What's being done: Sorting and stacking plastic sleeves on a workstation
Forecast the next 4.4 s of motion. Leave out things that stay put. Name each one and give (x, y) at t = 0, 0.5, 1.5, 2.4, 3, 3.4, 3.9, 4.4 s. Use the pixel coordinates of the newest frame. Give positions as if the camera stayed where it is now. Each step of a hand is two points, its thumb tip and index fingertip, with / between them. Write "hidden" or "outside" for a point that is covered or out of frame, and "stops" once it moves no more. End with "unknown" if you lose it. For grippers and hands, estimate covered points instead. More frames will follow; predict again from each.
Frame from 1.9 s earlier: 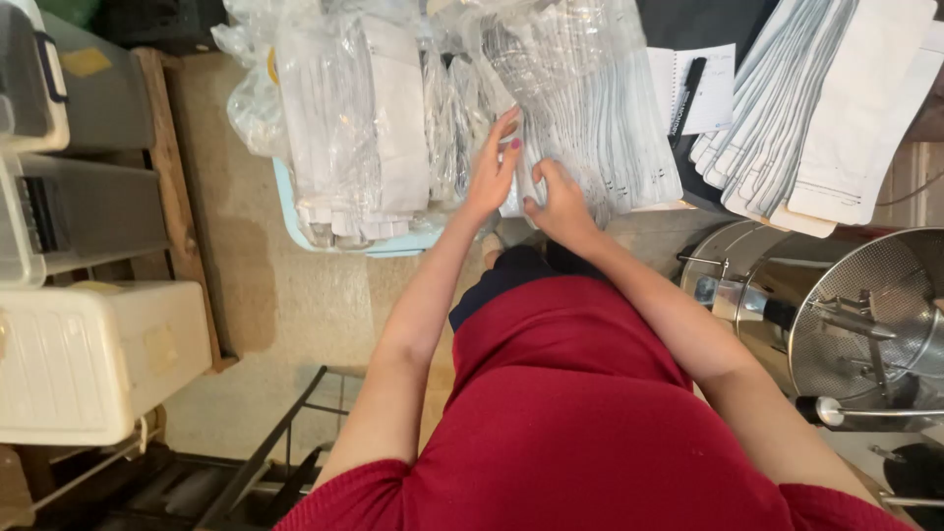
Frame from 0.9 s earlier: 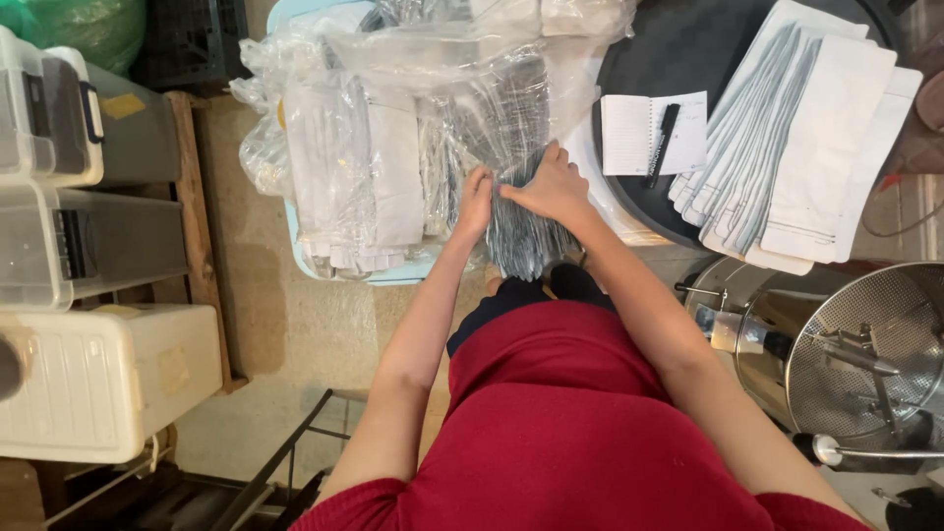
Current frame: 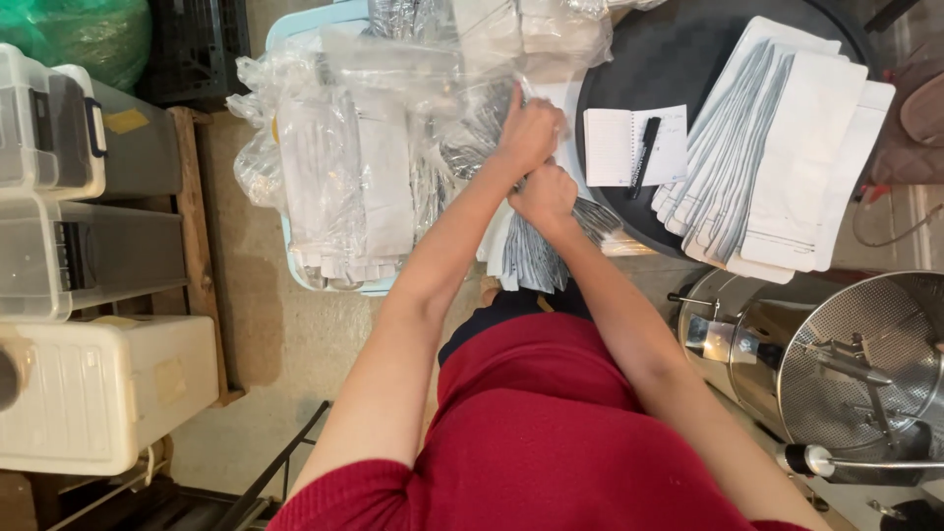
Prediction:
clear bag of narrow white sleeves: (516, 162) (516, 171) (519, 163) (499, 168) (474, 173) (500, 164) (486, 181) (495, 179)
left hand: (550, 129)/(558, 136) (494, 233)/(462, 192) (487, 185)/(494, 181) (546, 172)/(536, 165) (560, 199)/(571, 204) (564, 222)/(576, 217) (537, 259)/(546, 247) (549, 270)/(557, 245)
right hand: (512, 187)/(532, 176) (517, 189)/(545, 185) (521, 172)/(550, 168) (477, 198)/(522, 158) (520, 282)/(528, 229) (556, 280)/(559, 237) (531, 292)/(541, 263) (569, 254)/(580, 242)

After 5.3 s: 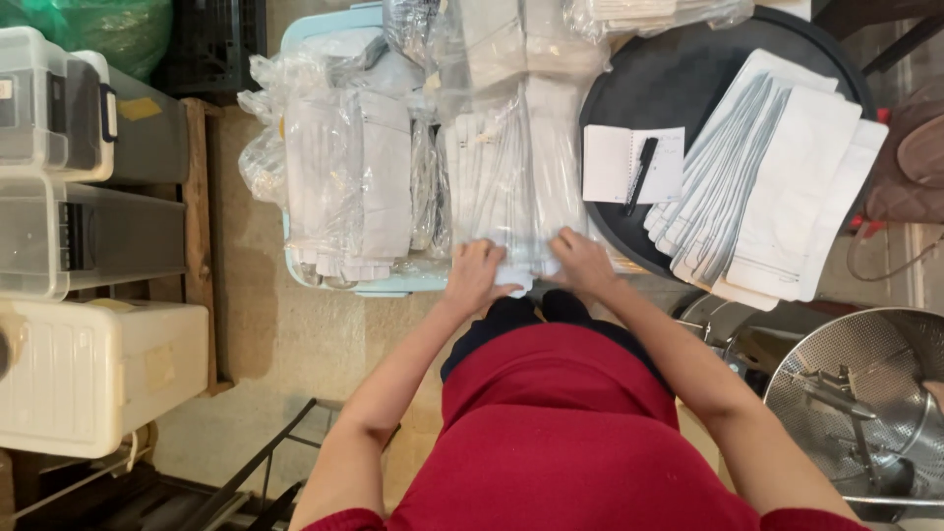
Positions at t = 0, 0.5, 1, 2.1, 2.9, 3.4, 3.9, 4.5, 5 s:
clear bag of narrow white sleeves: (497, 184) (490, 176) (485, 175) (481, 175) (482, 173) (466, 174) stops
clear bag of wide white sleeves: (347, 180) (347, 180) (347, 180) (347, 180) (347, 180) (332, 176) (326, 152) (330, 121) (349, 117)
left hand: (516, 288)/(502, 254) (507, 266)/(494, 263) (464, 271)/(467, 267) (468, 290)/(462, 293) (369, 260)/(359, 238) (292, 227)/(300, 224) (300, 190)/(315, 192) (313, 156)/(312, 170) (398, 129)/(407, 150)
right hand: (535, 273)/(554, 248) (508, 288)/(505, 259) (503, 277)/(517, 254) (477, 247)/(454, 229) (525, 292)/(486, 250) (379, 300)/(371, 292) (304, 237)/(313, 196) (333, 182)/(355, 163) (397, 142)/(406, 128)

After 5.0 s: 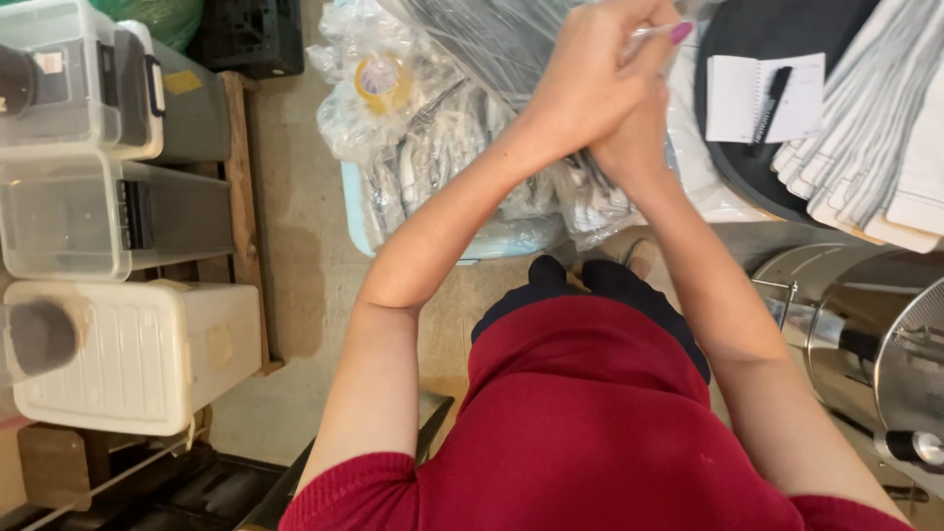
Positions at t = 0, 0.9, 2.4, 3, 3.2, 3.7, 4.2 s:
clear bag of wide white sleeves: (509, 52) (636, 92) (683, 80) (676, 69) (669, 63) (670, 65) (691, 62)
left hand: (675, 29)/(678, 56) (720, 40)/(704, 44) (710, 123)/(699, 86) (709, 108)/(696, 78) (704, 109)/(691, 80) stops
right hand: (592, 69)/(599, 53) (727, 142)/(746, 85) (739, 112)/(768, 43) (712, 126)/(756, 69) (711, 126)/(750, 83) (720, 126)/(753, 81) outside

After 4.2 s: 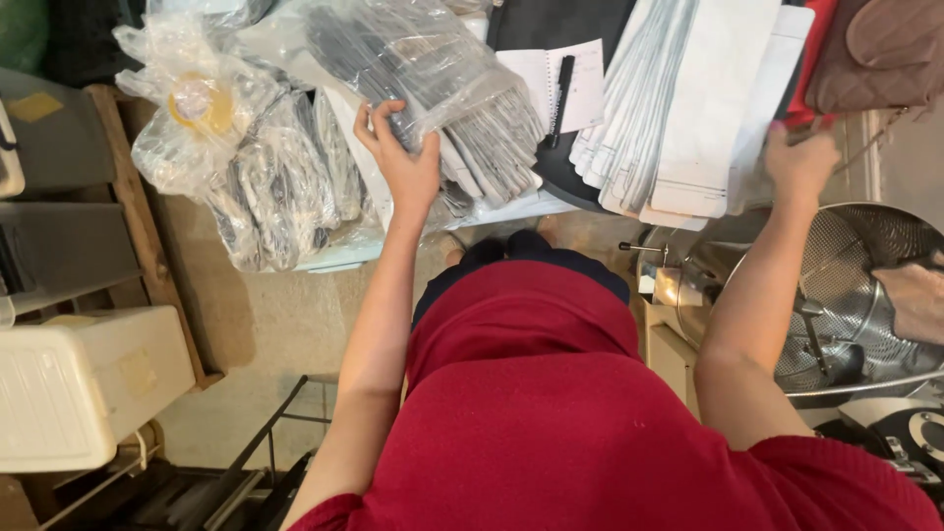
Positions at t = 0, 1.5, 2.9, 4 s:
clear bag of wide white sleeves: (428, 81) (397, 120) (413, 74) (362, 88)
thick stack of wide white sleeves: hidden hidden (466, 122) (469, 165)
left hand: (426, 139)/(406, 112) (389, 178)/(372, 139) (389, 122)/(368, 84) (361, 118)/(351, 98)
right hand: (776, 120)/(802, 133) (553, 138)/(539, 139) (418, 113)/(434, 110) (479, 214)/(501, 216)

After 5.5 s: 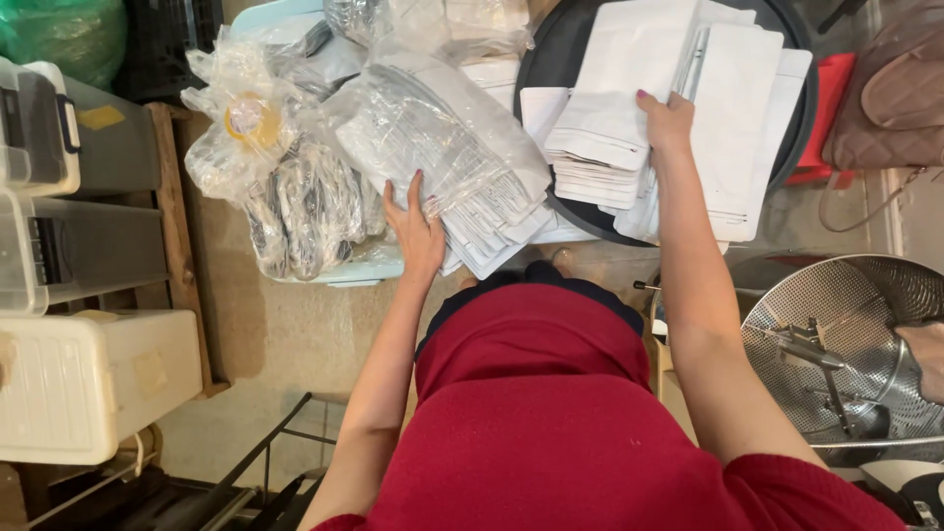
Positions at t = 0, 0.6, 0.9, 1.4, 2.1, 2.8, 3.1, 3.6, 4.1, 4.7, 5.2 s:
thick stack of wide white sleeves: (619, 96) (610, 131) (571, 147) (572, 157) (573, 158) (587, 149) (591, 140) (630, 152) (602, 173) (552, 157) (607, 146)
thin stack of wide white sleeves: (774, 140) (774, 140) (774, 140) (774, 140) (775, 125) (777, 114) (871, 105) (625, 111) (562, 159) (529, 152) (603, 135)
fanned pile of narrow white sleeves: (720, 125) (720, 125) (708, 129) (701, 116) (842, 86) (842, 86) (842, 86) (842, 86) (842, 86) (691, 103) (694, 112)
left hand: (432, 207)/(421, 174) (578, 135)/(570, 139) (548, 149)/(555, 153) (550, 155)/(559, 159) (551, 157)/(557, 156) (571, 157)/(576, 156) (592, 154)/(579, 136) (591, 142)/(588, 142) (521, 163)/(528, 162) (507, 163)/(518, 156) (580, 159)/(587, 163)
right hand: (631, 89)/(652, 87) (637, 141)/(639, 136) (741, 118)/(794, 102) (654, 101)/(724, 93) (715, 141)/(772, 140) (768, 126)/(780, 103) (868, 93)/(920, 52) (664, 135)/(689, 89) (719, 51)/(718, 31) (653, 125)/(701, 102) (755, 92)/(741, 114)

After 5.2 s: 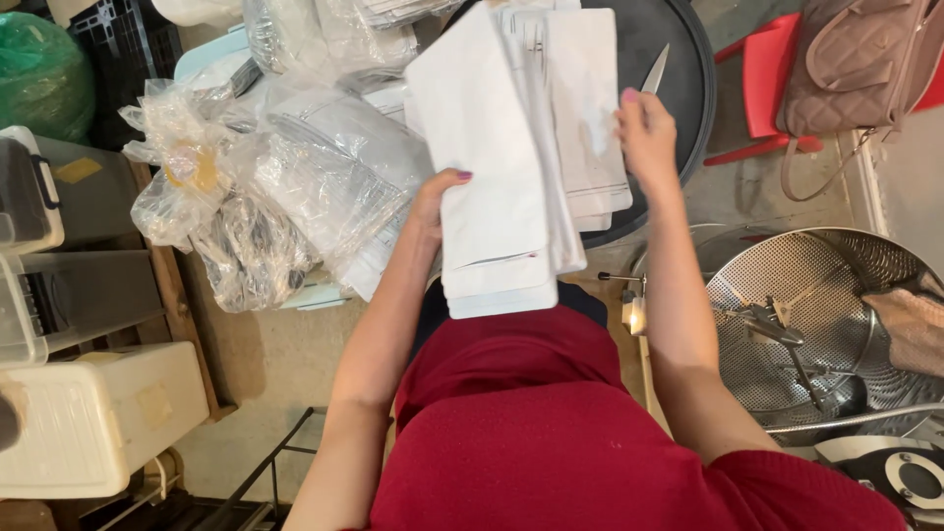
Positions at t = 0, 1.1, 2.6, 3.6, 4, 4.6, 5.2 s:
clear bag of wide white sleeves: (336, 177) (336, 177) (336, 177) (336, 177) (336, 177) (336, 177) (348, 198)
thick stack of wide white sleeves: (494, 162) (712, 185) (808, 299) hidden hidden hidden hidden
thin stack of wide white sleeves: (479, 155) (742, 171) (830, 290) hidden hidden hidden hidden
fanned pile of narrow white sleeves: (575, 118) (556, 120) (597, 107) (566, 107) (556, 108) (536, 108) (502, 135)
left hand: (467, 180)/(480, 181) (534, 131)/(512, 105) (549, 166)/(551, 168) (541, 141)/(516, 108) (524, 96)/(503, 96) (525, 114)/(506, 110) (370, 241)/(356, 216)
right hand: (629, 92)/(623, 115) (736, 184)/(730, 154) (825, 298)/(843, 316) (609, 145)/(620, 131) (535, 133)/(591, 102) (522, 138)/(576, 93) (431, 211)/(429, 209)

